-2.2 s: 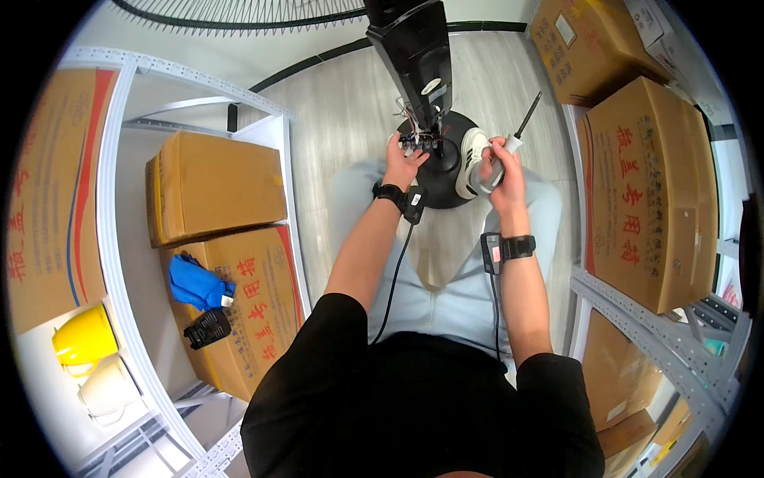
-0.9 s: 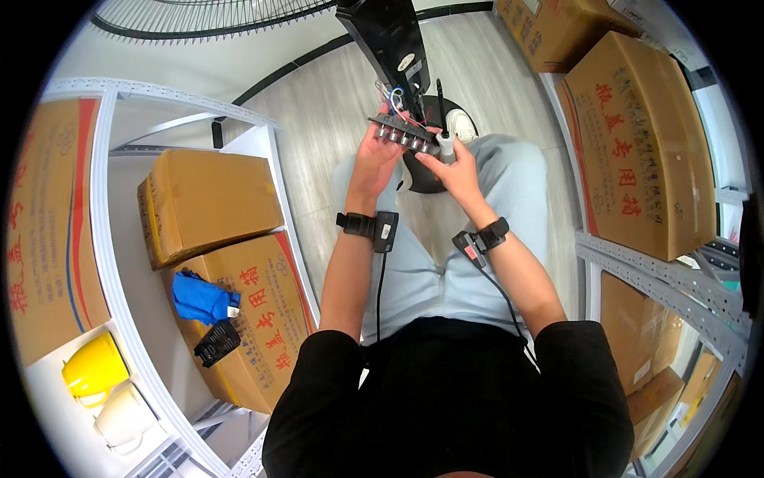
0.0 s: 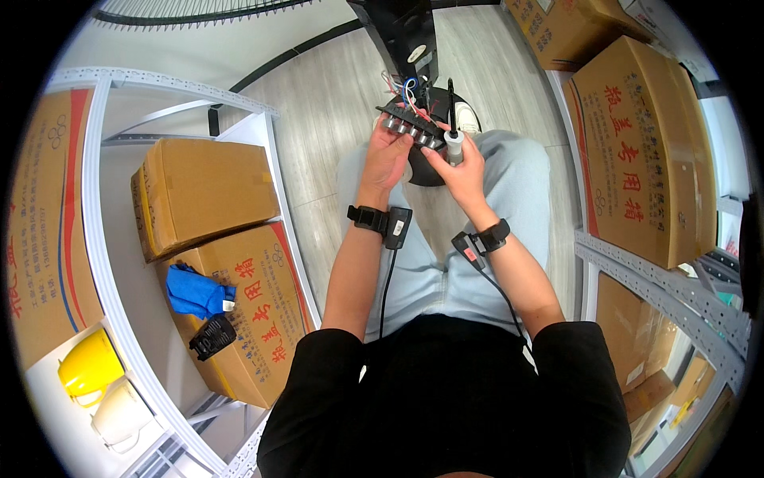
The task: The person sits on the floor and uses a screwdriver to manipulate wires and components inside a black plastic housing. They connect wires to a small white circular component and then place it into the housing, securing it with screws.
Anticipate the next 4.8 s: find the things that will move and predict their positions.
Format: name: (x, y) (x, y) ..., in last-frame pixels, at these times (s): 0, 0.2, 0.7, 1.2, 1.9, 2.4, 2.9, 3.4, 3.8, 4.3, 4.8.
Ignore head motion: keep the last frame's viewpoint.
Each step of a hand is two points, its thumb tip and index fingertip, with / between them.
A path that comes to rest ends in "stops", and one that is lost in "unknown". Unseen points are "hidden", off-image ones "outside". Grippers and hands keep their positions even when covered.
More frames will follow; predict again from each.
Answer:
left hand: (408, 133)/(402, 106) (411, 133)/(402, 103) (419, 143)/(407, 100) (421, 142)/(400, 108) (415, 131)/(401, 101) (400, 124)/(392, 106) (384, 121)/(392, 109) (392, 123)/(402, 106) (388, 123)/(399, 106) (402, 128)/(400, 107) (382, 121)/(395, 108)

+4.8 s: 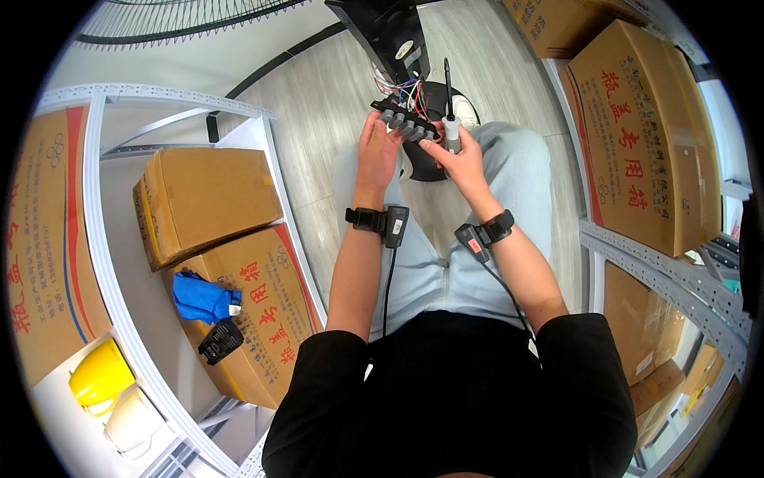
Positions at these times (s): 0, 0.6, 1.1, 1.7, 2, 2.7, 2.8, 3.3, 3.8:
left hand: (375, 120)/(387, 106) (389, 127)/(387, 107) (376, 125)/(385, 107) (388, 126)/(390, 109) (382, 126)/(387, 109) (394, 123)/(393, 115) (395, 123)/(393, 114) (400, 125)/(391, 114) (412, 132)/(393, 109)

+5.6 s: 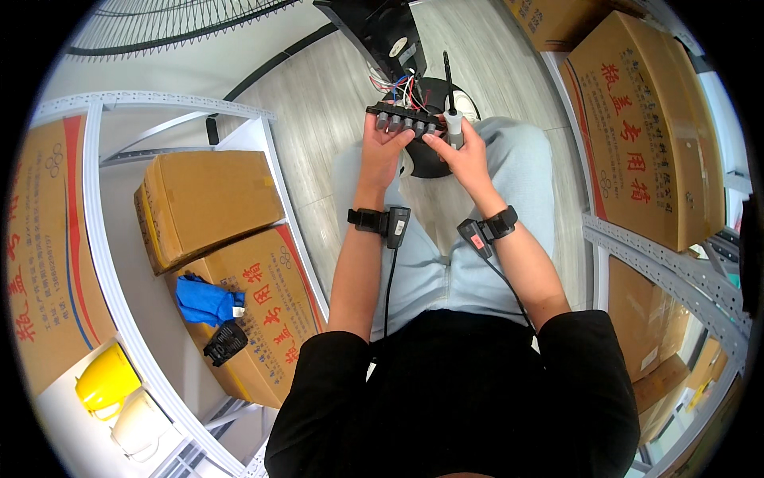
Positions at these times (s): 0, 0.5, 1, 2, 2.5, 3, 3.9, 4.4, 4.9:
left hand: (411, 133)/(389, 101) (407, 131)/(384, 109) (396, 124)/(388, 106) (379, 119)/(393, 109) (379, 117)/(385, 95) (378, 118)/(381, 95) (409, 130)/(380, 95) (411, 134)/(381, 96) (415, 139)/(378, 94)

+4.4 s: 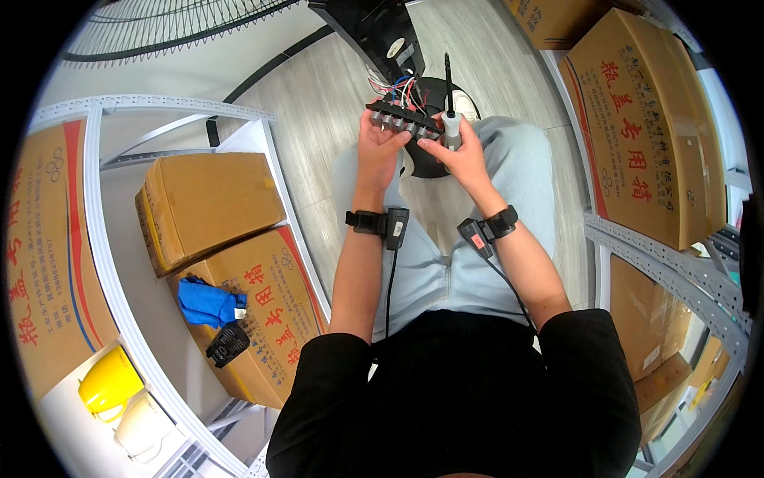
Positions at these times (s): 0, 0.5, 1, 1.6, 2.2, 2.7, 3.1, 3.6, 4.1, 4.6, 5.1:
gray-handled screwdriver: (451, 117) (447, 119) (446, 118) (446, 118) (448, 118) (449, 117) (449, 117) (449, 116) (450, 117) (452, 117) (483, 113)
black switch panel with gray buttons: (403, 119) (400, 119) (400, 119) (398, 119) (399, 119) (400, 118) (401, 119) (400, 119) (401, 118) (402, 118) (447, 93)
left hand: (409, 135)/(380, 98) (414, 140)/(376, 96) (416, 139)/(376, 94) (414, 137)/(374, 97) (403, 128)/(373, 97) (390, 123)/(375, 97) (390, 124)/(373, 99) (373, 121)/(374, 100) (402, 130)/(377, 97) (406, 135)/(376, 97) (376, 117)/(363, 105)
right hand: (420, 143)/(434, 122) (418, 144)/(430, 123) (419, 143)/(428, 120) (418, 144)/(429, 122) (421, 143)/(430, 123) (423, 140)/(432, 121) (423, 140)/(431, 120) (424, 139)/(432, 118) (424, 141)/(432, 119) (426, 140)/(434, 120) (477, 109)/(466, 109)

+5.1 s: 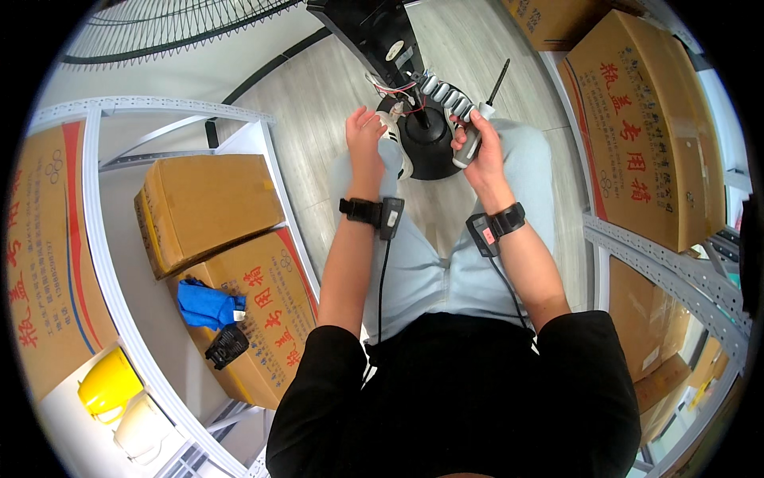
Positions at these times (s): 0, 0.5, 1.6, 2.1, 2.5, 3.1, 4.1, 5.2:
gray-handled screwdriver: (482, 116) (477, 125) (457, 132) (451, 134) (458, 136) (432, 135) (448, 143) (448, 143)
black switch panel with gray buttons: (446, 96) (450, 80) (456, 79) (455, 76) (366, 113) stops
white round timer component: hidden hidden (406, 124) (399, 133) (392, 142) (410, 141) (422, 143) (425, 143)
left hand: (375, 119)/(362, 107) (401, 124)/(386, 105) (412, 125)/(400, 113) (401, 120)/(401, 119) (389, 127)/(399, 132) (397, 133)/(412, 118) (429, 161)/(420, 118) (430, 166)/(423, 122)
right hand: (476, 112)/(465, 111) (473, 117)/(464, 123) (450, 128)/(444, 135) (442, 129)/(438, 134) (446, 130)/(444, 138) (418, 144)/(423, 147) (438, 139)/(432, 145) (439, 137)/(434, 147)

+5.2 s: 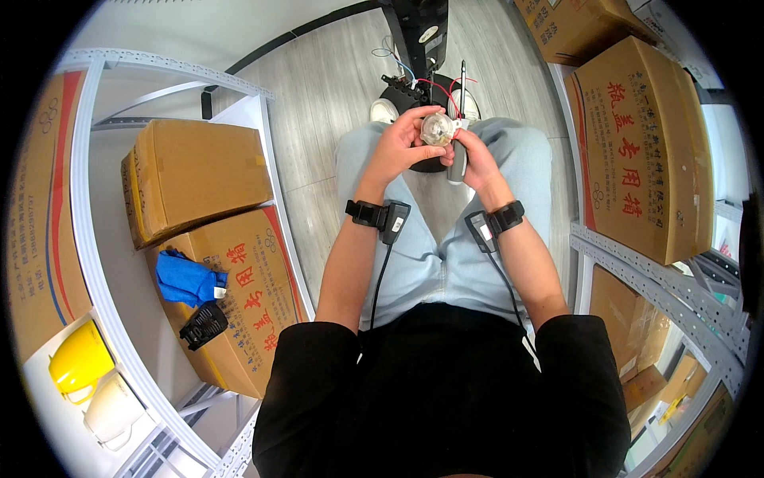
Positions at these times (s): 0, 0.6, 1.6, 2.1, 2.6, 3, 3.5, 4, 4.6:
gray-handled screwdriver: (460, 134) (455, 148) (459, 135) (460, 132) (453, 137) (446, 139) stops
white round timer component: (438, 130) (440, 134) (434, 132) (422, 120) (396, 106) (367, 104) (374, 108) stops
left hand: (442, 152)/(440, 109) (444, 155)/(446, 114) (440, 153)/(434, 106) (434, 139)/(416, 97) (404, 116)/(383, 96) (344, 106)/(373, 92) (349, 107)/(383, 92) (348, 109)/(386, 98) (351, 108)/(387, 100)
right hand: (451, 127)/(445, 136) (446, 128)/(438, 130) (446, 133)/(441, 131) (447, 127)/(442, 127) (442, 133)/(425, 130) (437, 151)/(418, 135) stops

